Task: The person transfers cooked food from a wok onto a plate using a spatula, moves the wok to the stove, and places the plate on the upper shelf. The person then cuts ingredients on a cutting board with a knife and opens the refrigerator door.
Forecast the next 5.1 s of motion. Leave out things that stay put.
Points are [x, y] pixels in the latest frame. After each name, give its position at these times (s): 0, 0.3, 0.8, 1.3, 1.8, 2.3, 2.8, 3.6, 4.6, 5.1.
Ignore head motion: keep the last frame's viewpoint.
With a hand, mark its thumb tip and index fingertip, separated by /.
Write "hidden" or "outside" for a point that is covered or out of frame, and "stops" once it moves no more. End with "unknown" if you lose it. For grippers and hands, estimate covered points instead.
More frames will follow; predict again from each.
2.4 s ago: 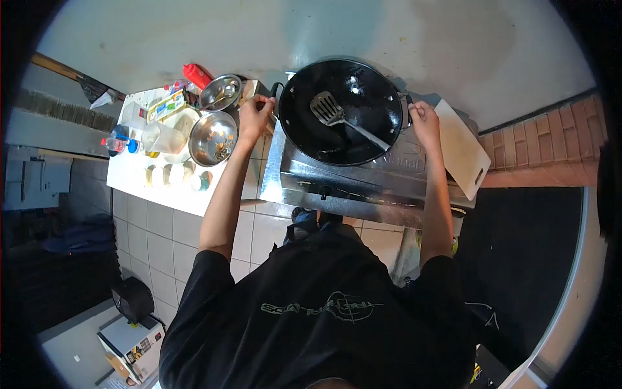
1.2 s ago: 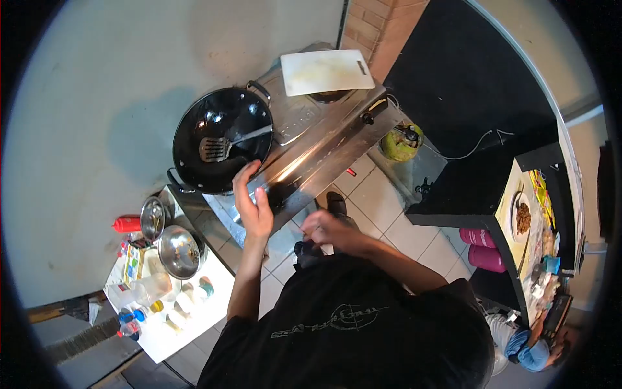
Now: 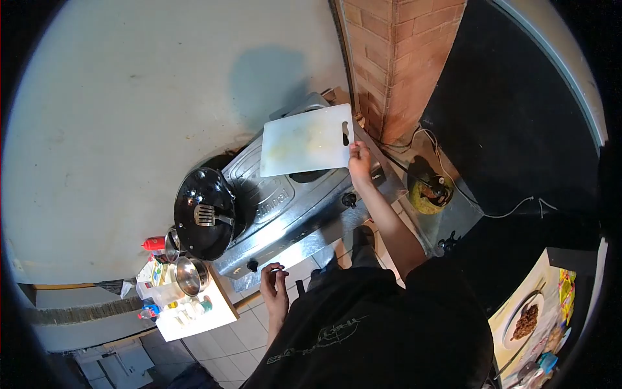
white plastic cutting board: [307, 141] [332, 166] [414, 358] outside outside [542, 346] [546, 314] [552, 317] stops
long kitchen knife: hidden [515, 359] [515, 359] [515, 359] [515, 359] [515, 359] [515, 359] [520, 363] [534, 364] [534, 364]
left hand: [280, 269]/[279, 265] [274, 281]/[274, 277] [314, 301]/[317, 298] [405, 368]/[406, 366] [465, 362]/[466, 359] [510, 314]/[509, 308] [512, 313]/[511, 309] [512, 305]/[514, 299] [524, 300]/[522, 298] [521, 302]/[520, 299]
right hand: [352, 141]/[350, 142] [391, 176]/[387, 171] [428, 385]/[429, 379] outside outside [526, 373]/[526, 371] [541, 339]/[542, 337] [523, 361]/[528, 356] [523, 345]/[524, 342] [518, 346]/[518, 344]

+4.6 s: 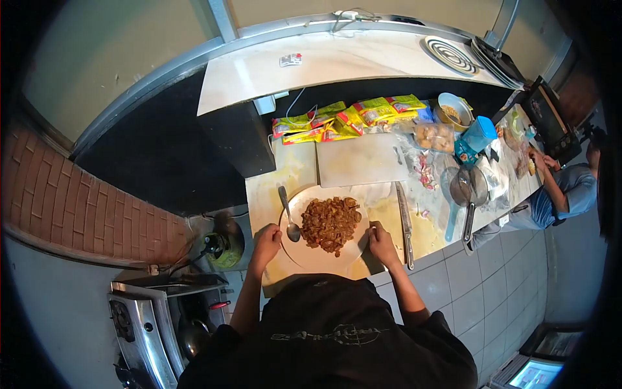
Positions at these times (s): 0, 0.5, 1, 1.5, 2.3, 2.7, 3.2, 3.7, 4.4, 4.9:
white plate of fried food with spoon: [325, 229] [323, 237] [317, 243] [273, 199] [228, 86] [236, 82] [259, 72] [290, 62] [308, 59] [308, 59]
left hand: [281, 229]/[279, 230] [277, 236]/[276, 235] [265, 248]/[268, 246] [195, 205]/[204, 206] [175, 98]/[180, 102] [185, 93]/[189, 99] [207, 83]/[201, 90] [238, 69]/[231, 76] [245, 165]/[244, 162] [312, 269]/[314, 269]
right hand: [371, 227]/[370, 221] [368, 235]/[367, 233] [369, 239]/[366, 236] [354, 183]/[352, 181] [279, 63]/[276, 68] [287, 60]/[282, 66] [311, 54]/[310, 57] [342, 46]/[341, 50] [414, 156]/[412, 151] [374, 295]/[376, 296]

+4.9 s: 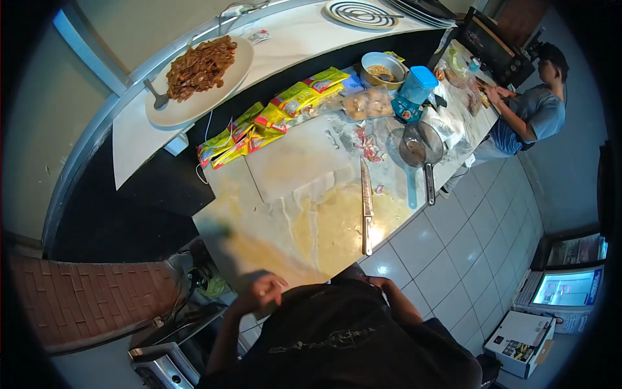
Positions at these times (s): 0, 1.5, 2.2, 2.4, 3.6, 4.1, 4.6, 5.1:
white plastic cutting board: [296, 161] [305, 179] [300, 203] stops
long kitchen knife: [366, 206] [377, 178] [369, 190] [379, 180] [388, 237] [386, 215] [378, 176] [361, 181]
left hand: [280, 286]/[283, 285] [306, 184]/[291, 173] [299, 209]/[285, 199] stops
right hand: [360, 276]/[364, 275] [392, 207]/[392, 196] [384, 211]/[385, 201] [392, 204]/[395, 195] [417, 250]/[415, 242] [406, 238]/[407, 229] [388, 199]/[390, 190] [379, 199]/[380, 190]

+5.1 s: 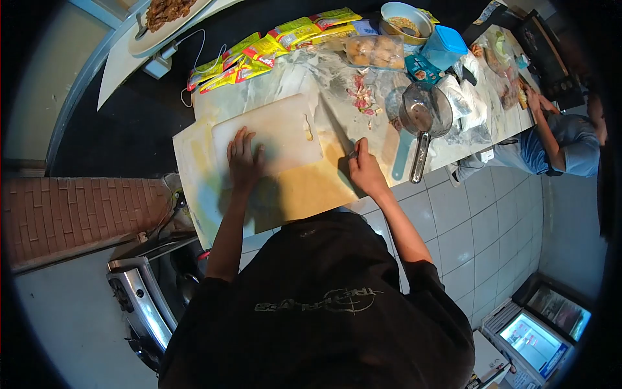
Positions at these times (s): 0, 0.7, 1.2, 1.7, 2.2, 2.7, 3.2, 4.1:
white plastic cutting board: [268, 137] [265, 138] [275, 141] [259, 105] stops
long kitchen knife: [339, 130] [340, 121] [347, 114] [357, 120] stops
smoky transparent water dipper with handle: [426, 111] [426, 111] [426, 111] [426, 111] [426, 111] [426, 111] [431, 104] [292, 96]
left hand: [261, 145]/[253, 132] [260, 146]/[252, 132] [261, 146]/[254, 133] [279, 173]/[278, 157] [287, 222]/[302, 217] [279, 181]/[283, 189] [288, 163]/[291, 169] [287, 142]/[300, 155]
right hand: [354, 156]/[358, 146] [355, 148]/[361, 138] [366, 147]/[365, 132] [347, 239]/[337, 225] [365, 222]/[353, 214] [418, 144]/[427, 137] [417, 133]/[417, 138] [354, 90]/[326, 95]

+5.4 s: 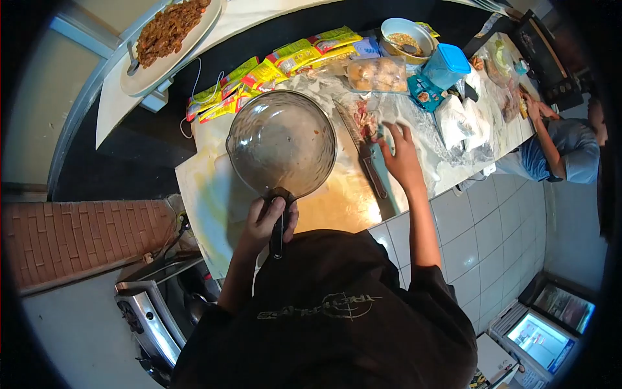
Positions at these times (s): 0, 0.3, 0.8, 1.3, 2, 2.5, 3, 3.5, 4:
smoky transparent water dipper with handle: [282, 145] [299, 147] [298, 151] [290, 151] [268, 158] [302, 178] [331, 194] [311, 176] [290, 155]
left hand: [280, 195]/[293, 204] [297, 198]/[305, 210] [297, 202]/[305, 213] [289, 201]/[292, 214] [278, 197]/[277, 206] [295, 228]/[289, 231] [319, 247]/[312, 244] [311, 228]/[302, 229] [293, 206]/[286, 207]
right hand: [387, 131]/[391, 117] [356, 137]/[338, 127] [371, 127]/[352, 121] [377, 185]/[377, 166] [356, 222]/[349, 217] [353, 238]/[357, 235] [355, 206]/[346, 206] [400, 159]/[388, 152] [470, 86]/[472, 86]

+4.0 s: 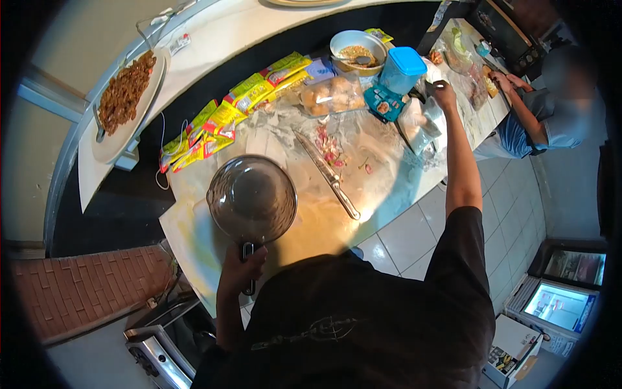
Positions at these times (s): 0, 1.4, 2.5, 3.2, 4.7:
smoky transparent water dipper with handle: [252, 199] [250, 192] [278, 192] [257, 196] [265, 205]
black cloth: [431, 88] [450, 69] [300, 197] [281, 198] [285, 215]
left hand: [263, 247]/[259, 247] [264, 239]/[258, 235] [283, 238]/[294, 249] [269, 244]/[281, 254] [264, 256]/[277, 267]
right hand: [430, 83]/[433, 83] [463, 53]/[466, 55] [314, 171]/[287, 168] [287, 162]/[260, 167] [290, 186]/[271, 185]

